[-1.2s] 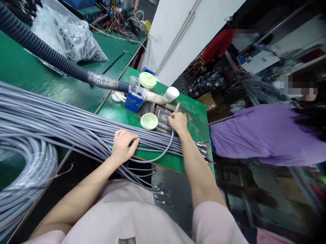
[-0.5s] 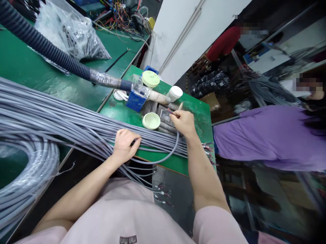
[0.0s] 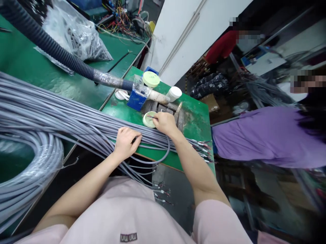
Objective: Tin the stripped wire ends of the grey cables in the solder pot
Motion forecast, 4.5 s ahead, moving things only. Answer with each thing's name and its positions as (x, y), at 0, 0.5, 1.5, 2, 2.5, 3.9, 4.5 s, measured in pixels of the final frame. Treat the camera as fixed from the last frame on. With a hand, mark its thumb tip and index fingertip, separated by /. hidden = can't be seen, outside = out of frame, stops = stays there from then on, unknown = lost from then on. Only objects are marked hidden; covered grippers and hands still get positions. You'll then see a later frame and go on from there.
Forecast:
grey cable with stripped wire ends: (167, 153) (171, 151) (168, 147) (174, 163) (164, 185) (159, 184) (155, 194)
left hand: (140, 136)/(141, 137) (142, 136)/(142, 137) (141, 136)/(141, 136) (141, 138)/(141, 139) (158, 156)/(155, 153) (168, 172)/(163, 172) (163, 175)/(162, 172)
right hand: (154, 119)/(153, 121) (172, 115)/(170, 118) (172, 117)/(171, 119) (172, 132)/(174, 140) (158, 156)/(158, 162) (172, 146)/(169, 151) (162, 157)/(159, 157)

